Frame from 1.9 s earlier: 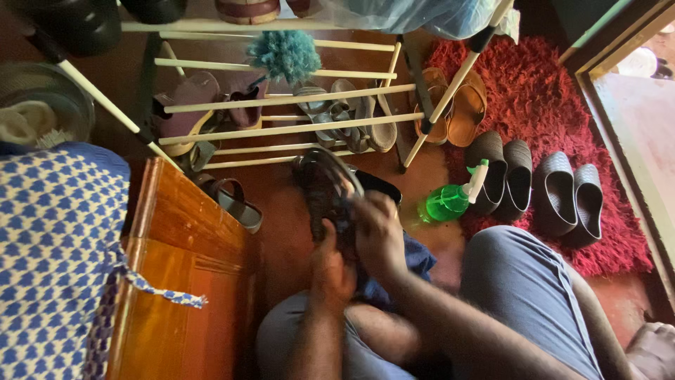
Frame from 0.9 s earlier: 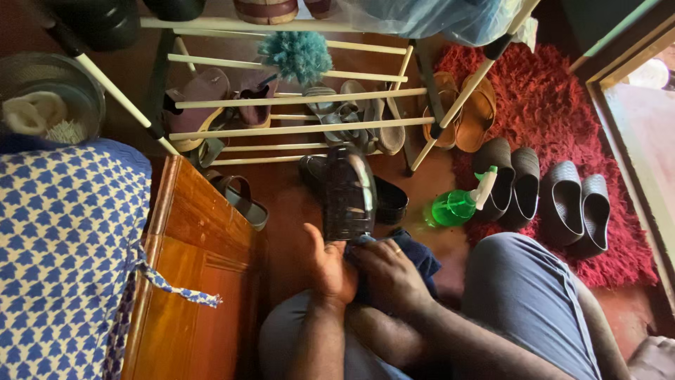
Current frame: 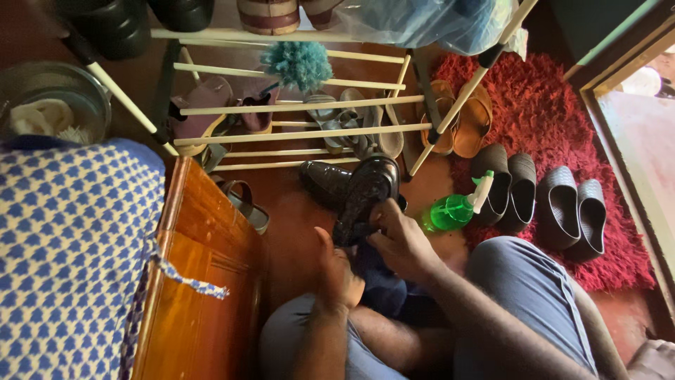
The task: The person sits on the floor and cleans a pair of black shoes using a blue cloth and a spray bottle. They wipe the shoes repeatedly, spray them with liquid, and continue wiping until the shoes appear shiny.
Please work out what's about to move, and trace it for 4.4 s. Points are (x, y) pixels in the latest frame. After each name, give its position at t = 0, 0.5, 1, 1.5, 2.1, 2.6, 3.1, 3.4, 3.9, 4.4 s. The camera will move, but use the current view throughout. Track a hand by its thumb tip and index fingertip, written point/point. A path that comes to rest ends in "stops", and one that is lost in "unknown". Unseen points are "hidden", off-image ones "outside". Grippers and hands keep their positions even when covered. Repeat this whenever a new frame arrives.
shiny black loafer: (361, 211) (367, 210) (365, 207) (364, 209) (373, 226) (361, 225) (364, 223) (363, 224) (351, 233) (338, 243)
dark blue cloth: (382, 277) (387, 284) (391, 282) (403, 279) (394, 287) (385, 282) (392, 282) (422, 268) (401, 266) (403, 288)
left hand: (319, 231)/(364, 226) (355, 251)/(366, 229) (325, 231)/(371, 227) (317, 235)/(357, 230) (329, 241)/(370, 228) (322, 244)/(336, 268) (322, 241)/(369, 232) (365, 266)/(347, 234) (333, 250)/(362, 236) (347, 254)/(371, 244)
right hand: (374, 237)/(377, 218) (367, 242)/(371, 226) (369, 219)/(362, 207) (363, 239)/(355, 223) (391, 221)/(381, 207) (403, 228)/(399, 221) (402, 228)/(394, 215) (356, 246)/(352, 225) (410, 189)/(402, 179) (372, 235)/(357, 219)

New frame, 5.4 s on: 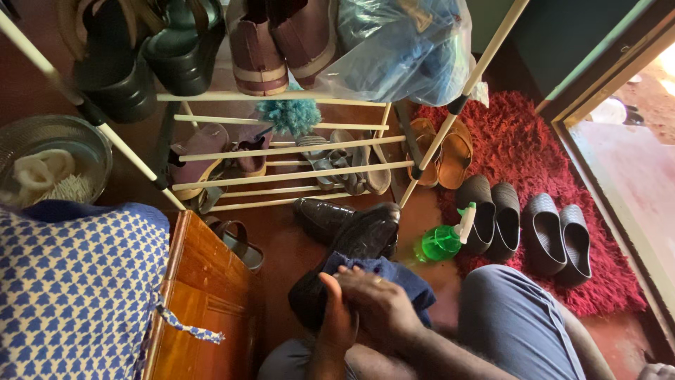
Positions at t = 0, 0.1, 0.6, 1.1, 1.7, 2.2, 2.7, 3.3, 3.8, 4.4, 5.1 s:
shiny black loafer: (346, 255) (349, 251) (360, 255) (356, 261) (368, 267) (368, 270) (373, 272) (371, 274) (373, 275) (375, 280) (375, 265)
dark blue cloth: (392, 283) (375, 285) (395, 276) (374, 295) (378, 306) (376, 313) (377, 304) (377, 304) (380, 311) (385, 315) (378, 307)
left hand: (323, 275)/(359, 260) (354, 287)/(334, 258) (349, 273)/(357, 258) (348, 278)/(354, 267) (366, 285)/(368, 280) (363, 286)/(368, 275) (358, 292)/(376, 275) (369, 299)/(370, 280) (351, 279)/(376, 281) (353, 278)/(374, 279) (351, 274)/(373, 268)
right hand: (344, 293)/(340, 284) (370, 266)/(365, 257) (420, 236)/(426, 233) (376, 264)/(388, 255) (373, 284)/(380, 267) (372, 281)/(382, 270) (377, 285)/(387, 274) (379, 286)/(393, 282) (384, 289)/(390, 278) (388, 289)/(389, 275) (387, 281)/(385, 268)

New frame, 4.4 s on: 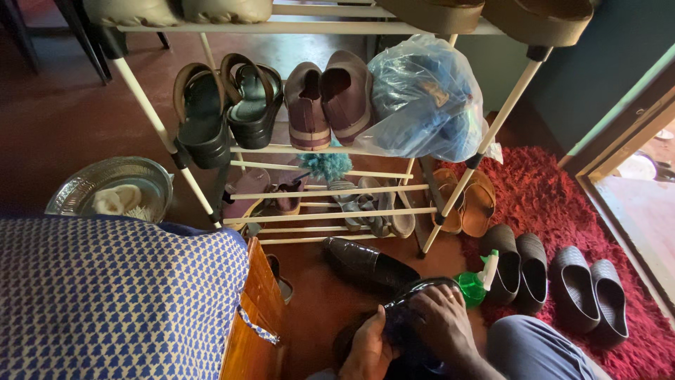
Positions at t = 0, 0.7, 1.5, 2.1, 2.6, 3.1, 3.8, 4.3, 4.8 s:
shiny black loafer: (399, 310) (399, 294) (392, 296) (399, 290) (389, 287) (390, 285) (396, 288) (388, 274) (389, 272)
dark blue cloth: (409, 343) (402, 334) (408, 350) (423, 332) (415, 339) (425, 323) (411, 338) (412, 330) (413, 323)
left hand: (377, 307)/(398, 310) (376, 301)/(397, 296) (368, 304)/(388, 303) (370, 295)/(390, 293) (362, 288)/(383, 284) (362, 287)/(388, 284) (367, 286)/(393, 289) (359, 280)/(385, 277) (360, 279)/(386, 273)
right hand: (411, 317)/(412, 303) (410, 309)/(408, 295) (403, 322)/(394, 308) (435, 305)/(428, 302) (430, 321)/(422, 300) (393, 318)/(394, 298) (393, 327)/(383, 314) (403, 311)/(401, 293) (418, 292)/(413, 280)

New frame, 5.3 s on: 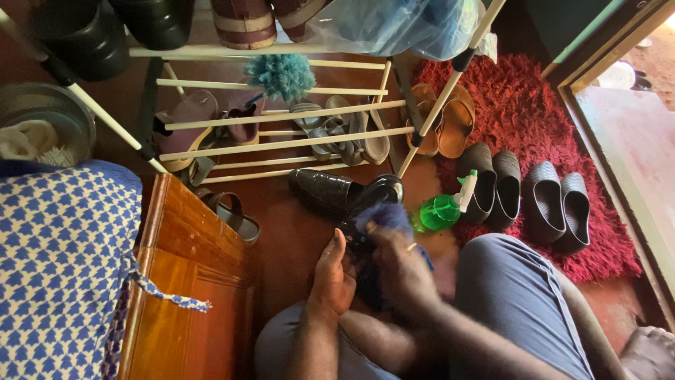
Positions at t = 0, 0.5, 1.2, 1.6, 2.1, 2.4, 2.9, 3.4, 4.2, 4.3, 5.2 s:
shiny black loafer: (362, 222) (360, 227) (355, 222) (356, 231) (349, 238) (346, 241) (344, 230) (330, 217) (311, 218) (315, 222) (329, 234)
dark blue cloth: (382, 241) (390, 249) (395, 281) (392, 281) (388, 283) (409, 271) (403, 275) (411, 268) (406, 271) (403, 277) (401, 296)
left hand: (334, 231)/(360, 225) (331, 232)/(359, 225) (314, 230)/(357, 219) (314, 244)/(362, 233) (314, 246)/(360, 235) (350, 253)/(358, 229) (301, 246)/(350, 233) (312, 237)/(337, 221) (286, 244)/(319, 219) (282, 245)/(315, 220) (301, 252)/(326, 235)
right hand: (381, 256)/(373, 233) (383, 237)/(378, 218) (352, 253)/(360, 201) (357, 225)/(371, 183) (349, 219)/(368, 184) (359, 209)/(400, 181) (336, 270)/(370, 233) (329, 245)/(354, 196) (326, 255)/(338, 206) (326, 270)/(341, 221) (361, 267)/(343, 263)

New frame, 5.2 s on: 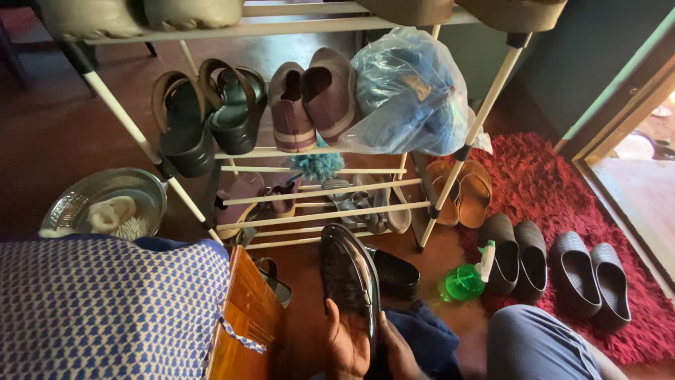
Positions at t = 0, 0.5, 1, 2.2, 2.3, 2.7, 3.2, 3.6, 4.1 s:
shiny black loafer: (350, 283) (355, 272) (358, 300) (352, 293) (351, 292) (347, 295) (344, 295) (349, 294) (343, 292)
dark blue cloth: (424, 336) (424, 336) (424, 336) (404, 335) (406, 339) (419, 331) (416, 329) (412, 330) (400, 345)
left hand: (326, 300)/(348, 284) (382, 307)/(379, 291) (362, 300)/(373, 295) (383, 305)/(377, 290) (381, 304)/(378, 290) (366, 299)/(373, 293) (364, 300)/(376, 298) (355, 303)/(365, 295) (343, 299)/(348, 286)
right hand: (384, 317)/(366, 313) (396, 305)/(389, 312) (419, 283)/(397, 288) (382, 299)/(398, 288) (380, 323)/(389, 293) (385, 314)/(380, 287) (370, 304)/(364, 285) (385, 317)/(377, 299) (384, 302)/(378, 297)

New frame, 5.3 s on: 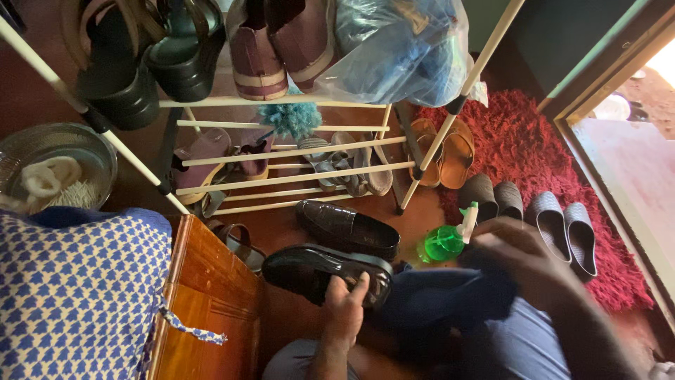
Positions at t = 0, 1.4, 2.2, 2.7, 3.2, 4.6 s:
shiny black loafer: (327, 274) (357, 238) (410, 233) (408, 235) (367, 245) (364, 246)
shiny black loafer: (348, 228) (348, 228) (348, 228) (355, 238) (305, 250) (302, 250)
dark blue cloth: (443, 296) (421, 298) (421, 298) (421, 298) (421, 298) (396, 302)
left hand: (366, 274)/(367, 277) (403, 308)/(394, 304) (378, 276)/(382, 240) (345, 266)/(346, 262) (297, 276)/(293, 265) (301, 279)/(300, 265)
right hand: (487, 246)/(477, 242) (387, 277)/(388, 281) (443, 255)/(431, 255) (436, 255)/(426, 257) (392, 251)/(384, 259) (434, 332)/(412, 312)

